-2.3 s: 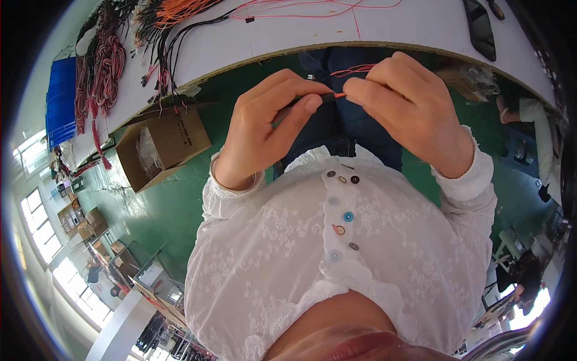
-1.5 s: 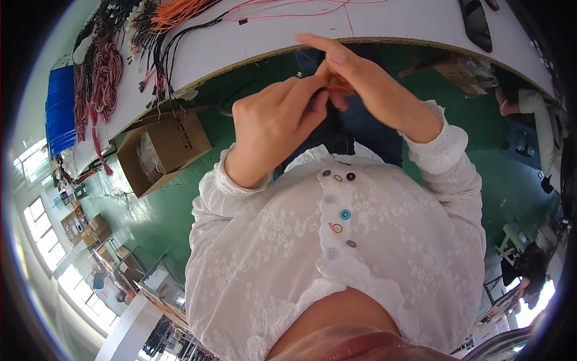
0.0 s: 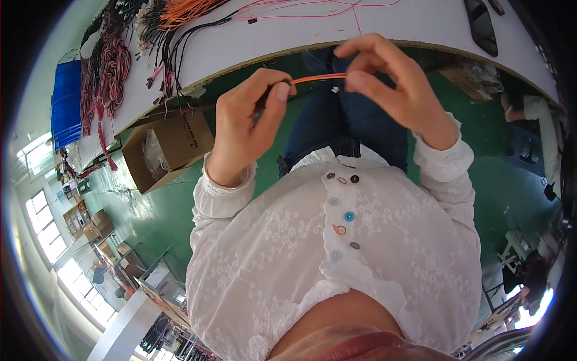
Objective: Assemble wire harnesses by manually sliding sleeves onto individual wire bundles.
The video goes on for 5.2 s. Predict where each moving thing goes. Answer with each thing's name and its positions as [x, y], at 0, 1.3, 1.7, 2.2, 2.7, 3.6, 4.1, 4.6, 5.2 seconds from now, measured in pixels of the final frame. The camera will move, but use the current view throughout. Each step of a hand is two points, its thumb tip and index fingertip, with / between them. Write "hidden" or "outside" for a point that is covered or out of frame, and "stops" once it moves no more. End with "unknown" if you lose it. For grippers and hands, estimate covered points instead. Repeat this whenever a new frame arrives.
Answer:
black cable sleeve: [275, 88] [293, 90] [305, 93] [340, 86] [328, 71] [260, 152] [337, 120] [355, 147] [316, 153]
red and orange wire bundle: [317, 78] [320, 86] [325, 90] hidden hidden [342, 73] [367, 54] [497, 78] [437, 87]
left hand: [286, 88]/[290, 86] [296, 95]/[301, 93] [302, 97]/[304, 96] [309, 91]/[313, 88] [315, 77]/[317, 76] [122, 185]/[133, 183] [326, 133]/[329, 134] [341, 156]/[324, 155] [287, 165]/[267, 161]
right hand: [348, 80]/[343, 70] [358, 86]/[352, 78] [361, 93]/[355, 84] [364, 89]/[356, 78] [347, 63]/[341, 62] [340, 83]/[319, 80] [363, 71]/[345, 76] [498, 92]/[497, 108] [489, 42]/[491, 61]

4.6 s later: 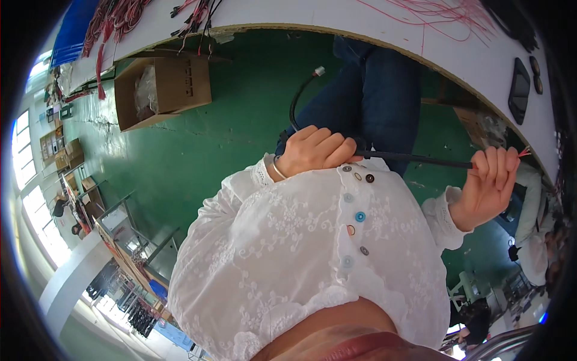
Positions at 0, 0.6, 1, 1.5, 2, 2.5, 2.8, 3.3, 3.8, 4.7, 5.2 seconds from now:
black cable sleeve: [379, 154] [340, 147] outside outside hidden hidden hidden hidden hidden hidden hidden
red and orange wire bundle: [523, 153] [483, 141] outside hidden hidden hidden hidden hidden hidden hidden hidden
orange wire with connector: hidden hidden hidden hidden outside [255, 38] [262, 84] [311, 55] [335, 77] [411, 59] [447, 89]
red wires with black lead: hidden hidden hidden hidden hidden hidden hidden hidden outside [387, 62] [430, 80]
left hand: [357, 157]/[341, 149] [305, 149]/[285, 137] [114, 26]/[122, 20] unknown
right hand: [517, 161]/[511, 173] [531, 126]/[525, 139] [451, 25]/[430, 10] outside outside outside outside outside/[338, 4] [359, 35]/[337, 36] [468, 18]/[457, 9] [512, 57]/[504, 48]

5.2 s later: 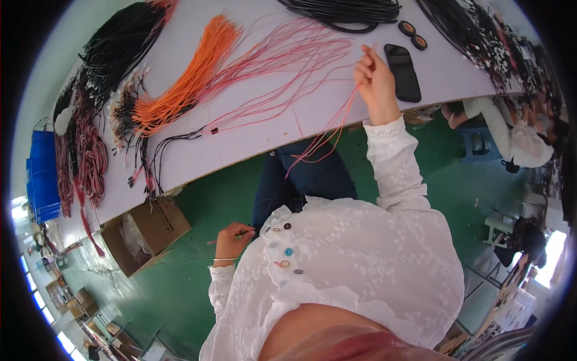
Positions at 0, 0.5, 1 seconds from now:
orange wire with connector: [338, 131] [306, 141] [301, 141]
red wires with black lead: [320, 137] [300, 179] [295, 179]
left hand: [251, 234]/[250, 231] [298, 137]/[301, 123] [292, 139]/[294, 126]
right hand: [372, 53]/[361, 52] [316, 141]/[299, 159] [310, 143]/[289, 151]

